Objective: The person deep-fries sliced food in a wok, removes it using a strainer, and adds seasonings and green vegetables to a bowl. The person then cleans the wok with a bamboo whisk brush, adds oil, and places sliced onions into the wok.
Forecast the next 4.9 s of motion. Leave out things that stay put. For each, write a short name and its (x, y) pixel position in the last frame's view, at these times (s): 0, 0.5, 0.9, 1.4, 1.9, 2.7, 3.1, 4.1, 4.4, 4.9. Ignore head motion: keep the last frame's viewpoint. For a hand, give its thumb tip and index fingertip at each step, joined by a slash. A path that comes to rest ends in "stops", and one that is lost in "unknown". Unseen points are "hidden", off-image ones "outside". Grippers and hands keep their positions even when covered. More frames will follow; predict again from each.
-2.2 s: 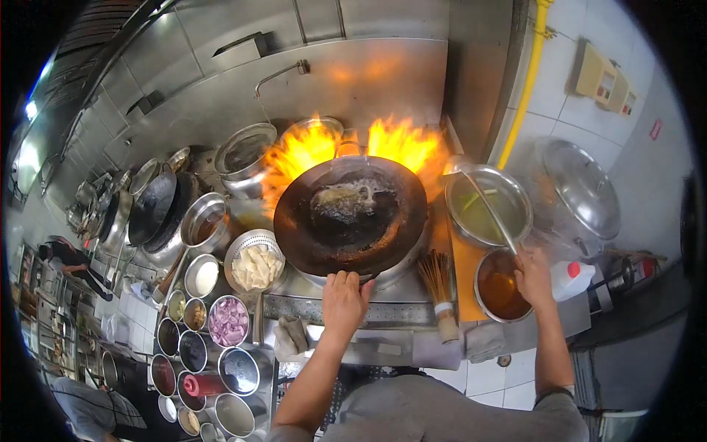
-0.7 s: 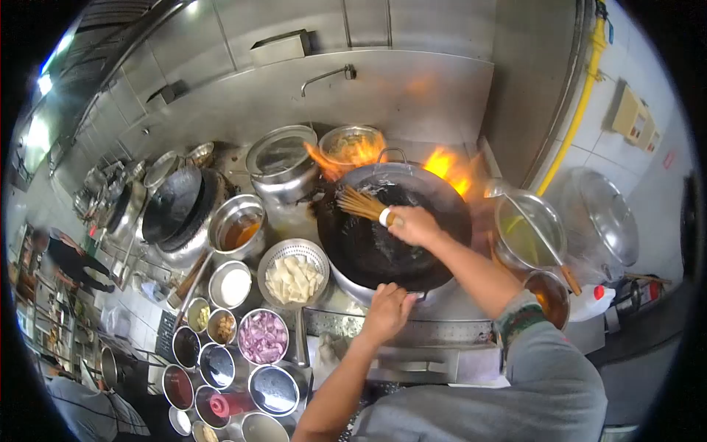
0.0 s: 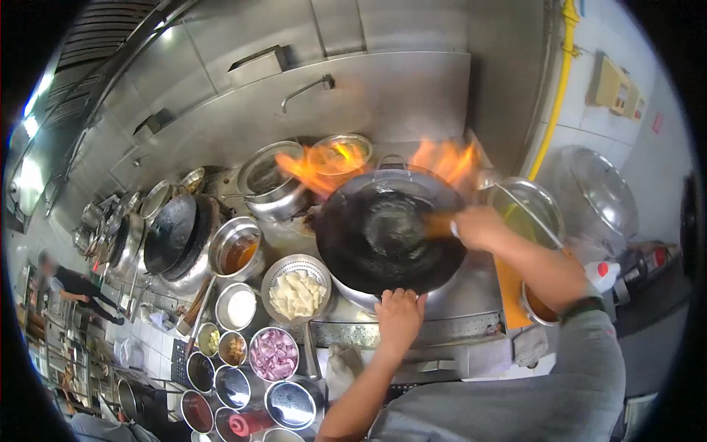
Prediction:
large black wok: (391, 232) (392, 234) (392, 235) (394, 236) (397, 236) (404, 236) (401, 238) (286, 183) (315, 217) (396, 242)
bamboo whisk brush: (447, 227) (406, 208) (453, 238) (422, 205) (420, 214) (485, 225) (489, 234) (524, 317) (529, 291) (472, 141)
left hand: (424, 299)/(412, 304) (424, 300)/(413, 303) (424, 300)/(412, 305) (424, 302)/(413, 304) (424, 302)/(412, 304) (425, 302)/(411, 303) (419, 308)/(402, 312) (304, 206)/(302, 221) (363, 241)/(350, 257) (427, 309)/(412, 311)
right hand: (456, 237)/(456, 236) (420, 231)/(422, 220) (461, 246)/(457, 240) (438, 226)/(438, 223) (439, 231)/(439, 229) (502, 241)/(505, 230) (513, 250)/(505, 245) (541, 354)/(538, 338) (550, 336)/(545, 314) (480, 175)/(490, 150)

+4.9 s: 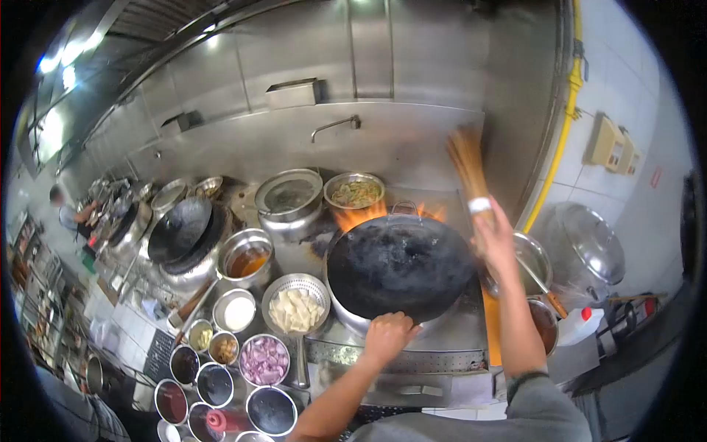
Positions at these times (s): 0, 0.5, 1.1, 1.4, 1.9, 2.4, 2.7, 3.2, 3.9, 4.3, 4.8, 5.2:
bamboo whisk brush: (475, 190) (391, 223) (382, 278) (398, 257) (393, 274) (384, 275) (444, 218) (446, 213) (399, 233) (441, 215) (448, 218) (468, 225)
left hand: (420, 330)/(406, 331) (413, 335)/(411, 321) stops
right hand: (478, 218)/(488, 198) (402, 248)/(405, 231) (405, 287)/(402, 274) (410, 272)/(411, 259) (413, 284)/(412, 270) (402, 289)/(401, 273) (440, 249)/(446, 235) (440, 240)/(448, 229) (409, 253)/(409, 237) (448, 248)/(449, 235) (461, 246)/(462, 239) (479, 254)/(477, 247)

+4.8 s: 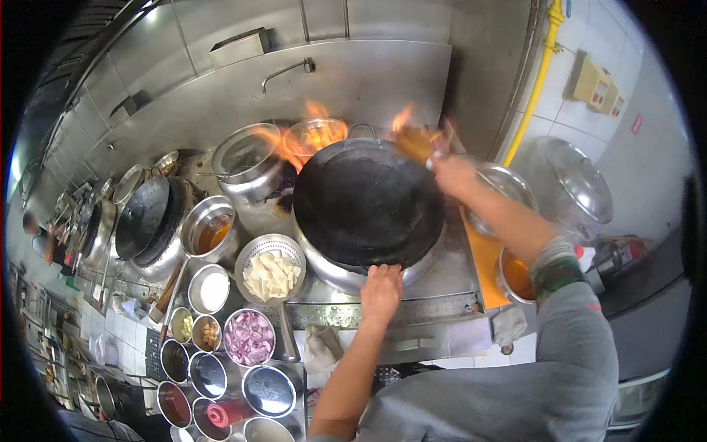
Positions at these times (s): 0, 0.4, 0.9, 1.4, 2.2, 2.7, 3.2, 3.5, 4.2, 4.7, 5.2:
bamboo whisk brush: (423, 152) (448, 157) (458, 194) (465, 291) (455, 306) stops
long metal ladle with wooden handle: (494, 187) (494, 187) (494, 187) (494, 187) (513, 191) (337, 215) (227, 244) (223, 246) (394, 216) (508, 194) (506, 205)
left hand: (401, 275)/(398, 268) (400, 275)/(397, 268) (401, 274)/(398, 267) (402, 274)/(397, 269) (409, 288)/(405, 283) (398, 318)/(391, 296) (303, 409)/(294, 398) (288, 410)/(282, 401) (323, 383)/(319, 373) (398, 359)/(393, 347) (362, 407)/(353, 397)
right hand: (440, 182)/(440, 174) (462, 190)/(459, 182) (472, 211)/(469, 201) (472, 322)/(478, 304) (534, 224)/(539, 215) (384, 263)/(369, 236) (249, 261)/(247, 248) (247, 263)/(248, 255) (438, 272)/(431, 242) (544, 246)/(536, 222) (404, 290)/(396, 266)

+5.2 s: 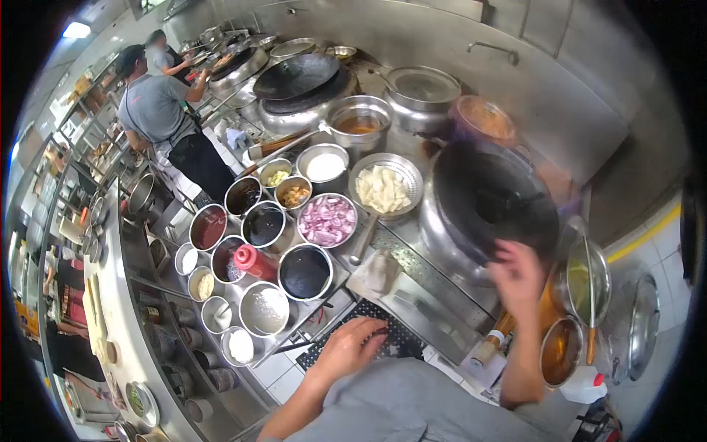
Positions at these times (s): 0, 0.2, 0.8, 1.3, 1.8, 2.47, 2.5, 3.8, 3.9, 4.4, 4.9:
handful of sliced red onion: hidden hidden hidden (325, 199) (329, 185) (495, 203) (497, 204) (496, 198) stops
left hand: (382, 338)/(383, 324) (318, 347)/(317, 335) (261, 343)/(260, 334) (267, 331)/(265, 322) (268, 331)/(266, 323) (293, 329)/(294, 321) (294, 329)/(295, 321) (294, 372)/(294, 365) (286, 370)/(285, 363) (289, 350)/(288, 344) (265, 358)/(265, 354)
right hand: (496, 269)/(504, 246) (342, 237)/(340, 207) (329, 220)/(320, 206) (327, 207)/(326, 194) (333, 185)/(333, 177) (499, 171)/(503, 165) (501, 171)/(506, 165) (324, 206)/(326, 206) (364, 200)/(363, 200) (476, 208)/(478, 205) (510, 88)/(512, 87)

